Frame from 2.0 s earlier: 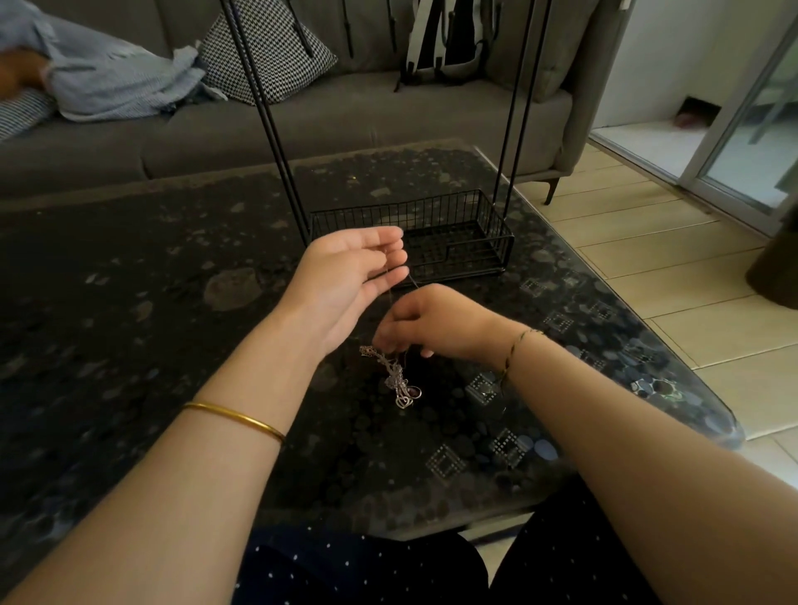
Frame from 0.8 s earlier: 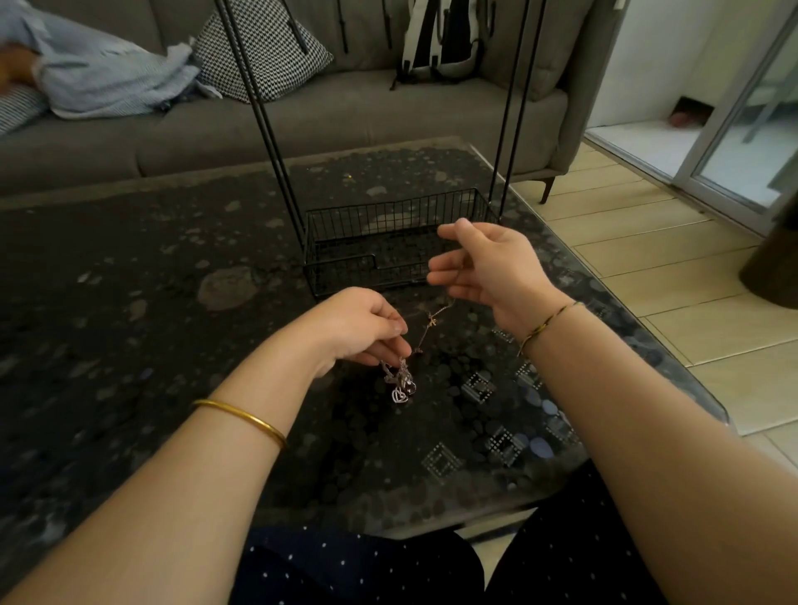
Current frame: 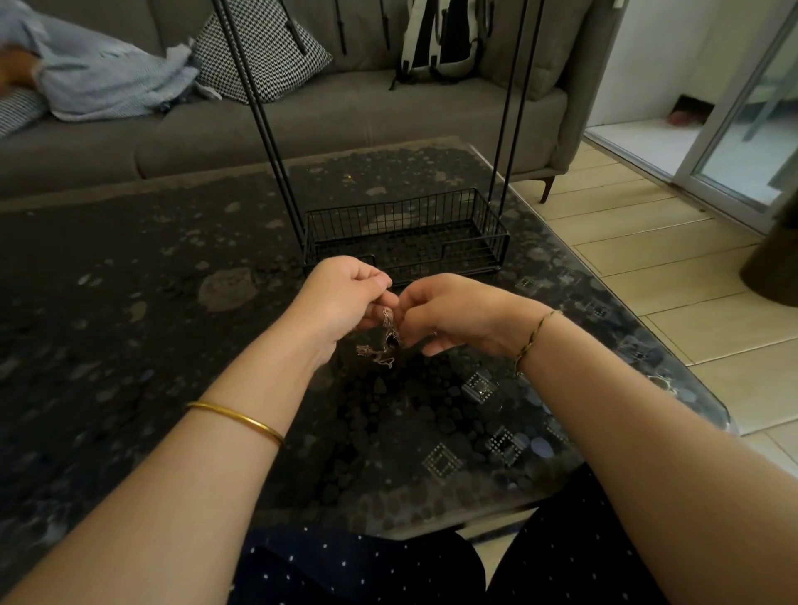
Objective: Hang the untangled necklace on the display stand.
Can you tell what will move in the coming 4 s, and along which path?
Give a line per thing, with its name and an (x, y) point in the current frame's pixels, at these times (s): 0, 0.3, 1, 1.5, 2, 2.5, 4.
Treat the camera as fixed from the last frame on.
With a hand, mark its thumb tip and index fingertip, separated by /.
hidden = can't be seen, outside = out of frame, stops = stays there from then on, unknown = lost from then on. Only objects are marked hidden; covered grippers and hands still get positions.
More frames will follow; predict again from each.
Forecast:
tangled bunch of chain necklaces with pendants: (387, 334) (381, 334) (392, 339) (416, 356) (414, 333) (382, 312) (392, 308)
left hand: (380, 277)/(393, 282) (374, 272)/(388, 278) (389, 289)/(401, 291) (425, 353)/(405, 347) (398, 339)/(406, 342) (357, 285)/(377, 292) (383, 260)/(400, 261)
right hand: (398, 332)/(389, 327) (393, 311)/(393, 314) (406, 277)/(411, 284) (417, 264)/(417, 271) (466, 240)/(457, 248) (468, 278)/(463, 288) (467, 242)/(463, 241)

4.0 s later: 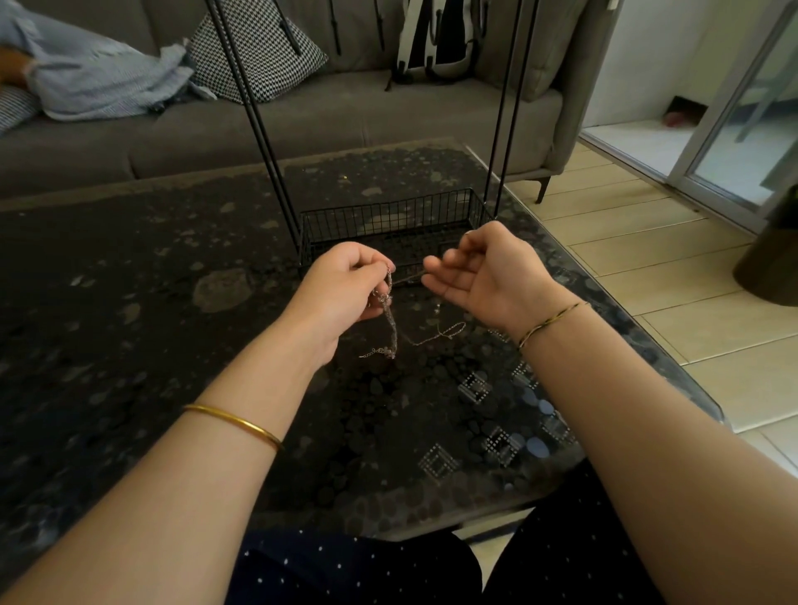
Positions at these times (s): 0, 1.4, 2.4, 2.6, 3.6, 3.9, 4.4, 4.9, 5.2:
tangled bunch of chain necklaces with pendants: (388, 309) (373, 291) (408, 310) (417, 311) (418, 294) (420, 289) (414, 296) (422, 300) (415, 294)
left hand: (378, 261)/(395, 262) (361, 264)/(377, 264) (394, 277)/(410, 280) (404, 296)/(414, 284) (375, 269)/(400, 275) (373, 274)/(403, 282) (388, 271)/(400, 286) (410, 292)/(413, 297) (394, 272)/(400, 274)
right hand: (462, 243)/(459, 242) (487, 290)/(491, 305) (405, 283)/(407, 283) (419, 267)/(415, 275) (433, 277)/(415, 273) (438, 273)/(418, 267) (419, 279)/(418, 280) (419, 257)/(418, 259) (416, 265)/(414, 267)

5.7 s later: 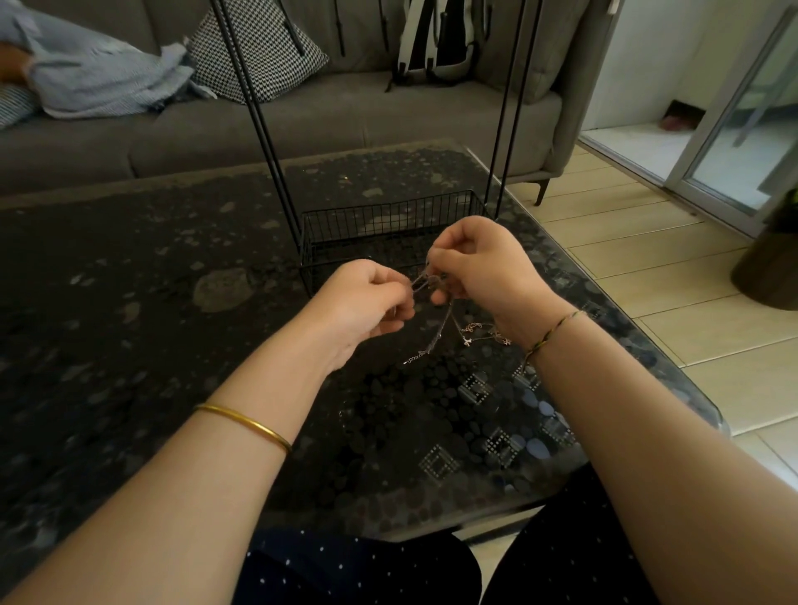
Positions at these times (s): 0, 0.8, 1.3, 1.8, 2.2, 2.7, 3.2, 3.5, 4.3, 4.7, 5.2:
tangled bunch of chain necklaces with pendants: (428, 289) (417, 305) (428, 309) (416, 312) (430, 306) (418, 299) (416, 296) (413, 302) stops
left hand: (406, 292)/(416, 284) (382, 274)/(392, 265) (409, 276)/(424, 276) (420, 302)/(428, 290) (418, 291)/(429, 284) (395, 270)/(408, 272) (395, 269)/(406, 273) (393, 270)/(404, 271) (402, 284)/(417, 277) (408, 299)/(414, 273) (419, 283)/(414, 274)
right hand: (429, 251)/(433, 248) (432, 261)/(422, 273) (421, 246)/(421, 256) (426, 241)/(424, 249) (432, 234)/(432, 245) (429, 244)/(431, 251) (425, 252)/(424, 255) (419, 274)/(408, 272) (426, 249)/(425, 263) (423, 257)/(423, 265) (424, 258)/(421, 265)

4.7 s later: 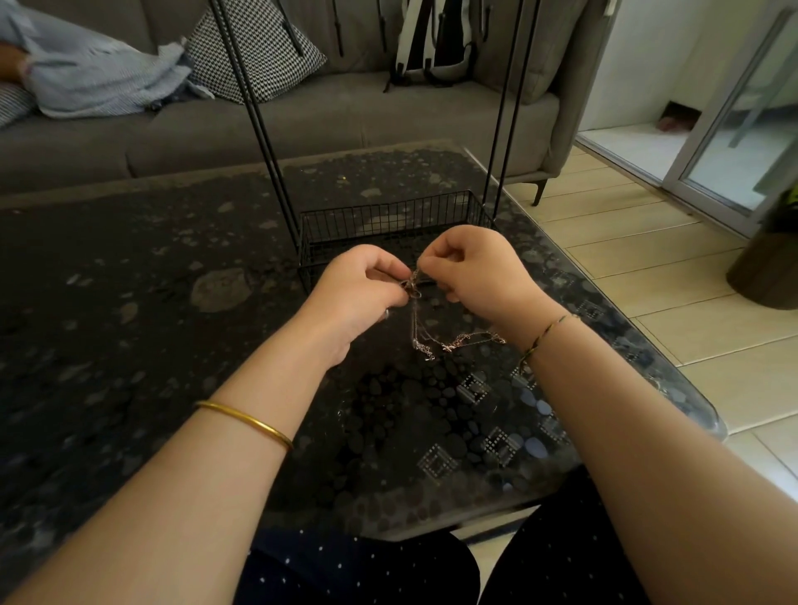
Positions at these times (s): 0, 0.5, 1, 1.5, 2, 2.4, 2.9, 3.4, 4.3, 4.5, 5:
tangled bunch of chain necklaces with pendants: (414, 299) (416, 305) (415, 304) (422, 320) (419, 306) (411, 300) (413, 305) (404, 296) (414, 293) (408, 289) (412, 282)
left hand: (406, 298)/(412, 273) (417, 283)/(412, 274) (407, 270)/(408, 269) (440, 295)/(425, 272) (405, 286)/(424, 280) (397, 273)/(428, 274) (409, 281)/(416, 275) (394, 266)/(406, 267) (379, 263)/(394, 269) (382, 259)/(395, 261) (400, 267)/(413, 258)
right hand: (421, 257)/(421, 264) (422, 258)/(419, 264) (426, 255)/(425, 261) (422, 252)/(422, 267) (439, 245)/(431, 236) (441, 239)/(430, 231) (435, 245)/(427, 240) (426, 267)/(420, 254) (422, 264)/(420, 268) (421, 266)/(421, 269) (423, 249)/(424, 253)

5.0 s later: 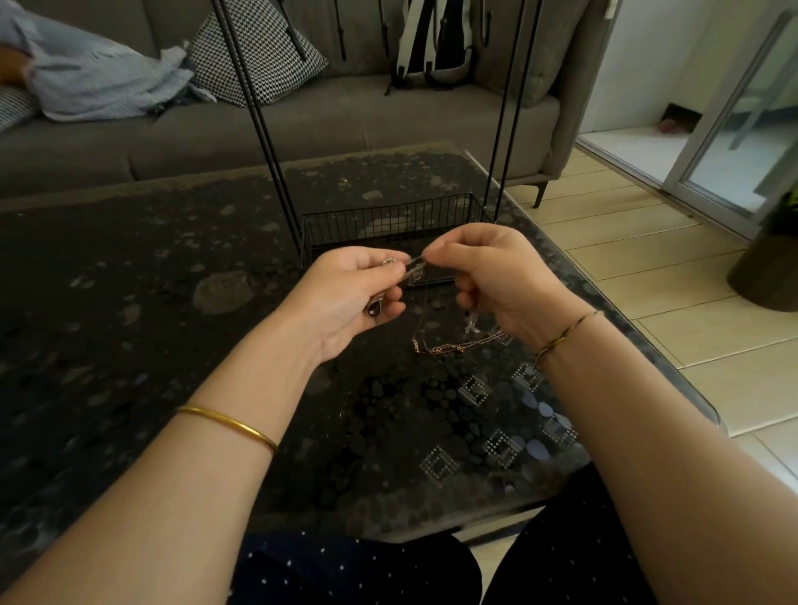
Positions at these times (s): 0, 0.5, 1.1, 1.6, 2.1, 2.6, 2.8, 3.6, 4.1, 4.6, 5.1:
tangled bunch of chain necklaces with pendants: (414, 284) (411, 292) (415, 300) (399, 294) (399, 300) (416, 300) (418, 301) (418, 303) (427, 308) (404, 299) (406, 283)
left hand: (402, 270)/(415, 261) (385, 277)/(398, 282) (401, 295)/(403, 287) (390, 279)/(392, 274) (385, 279)/(394, 280) (397, 290)/(408, 288) (397, 289)/(411, 281) (404, 284)/(414, 266) (415, 295)/(420, 291) (366, 267)/(380, 260) (379, 269)/(394, 258)
right hand: (425, 252)/(426, 256) (415, 264)/(414, 269) (427, 261)/(419, 265) (395, 286)/(412, 288) (394, 308)/(398, 300) (422, 289)/(421, 300) (428, 292)/(432, 305) (413, 292)/(423, 307) (427, 283)/(436, 305) (418, 297)/(418, 294) (426, 256)/(423, 278)

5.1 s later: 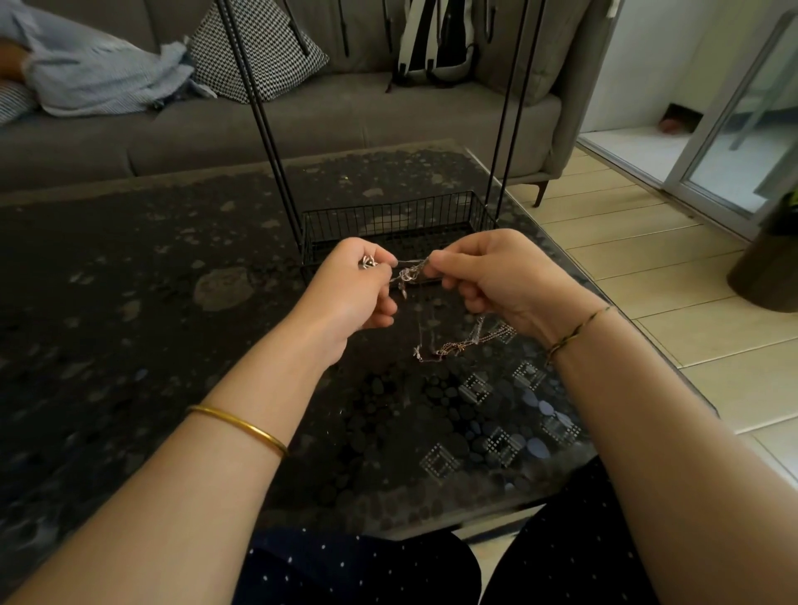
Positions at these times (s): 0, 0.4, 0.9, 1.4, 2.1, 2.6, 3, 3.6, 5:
tangled bunch of chain necklaces with pendants: (408, 281) (421, 304) (411, 304) (413, 311) (419, 311) (419, 314) (419, 312) (420, 320) (428, 309)
left hand: (381, 266)/(395, 255) (425, 273)/(428, 259) (410, 264)/(423, 272) (417, 261)/(422, 263) (406, 268)/(416, 269) (408, 275)/(413, 272) (408, 268)/(414, 263) (411, 269)/(414, 271) (418, 248)/(427, 244)
right hand: (428, 253)/(424, 276) (428, 263)/(415, 282) (427, 264)/(425, 266) (426, 256)/(422, 271) (436, 261)/(425, 253) (416, 265)/(412, 274) (419, 260)/(417, 267) (417, 267)/(419, 267) (423, 244)/(428, 245)

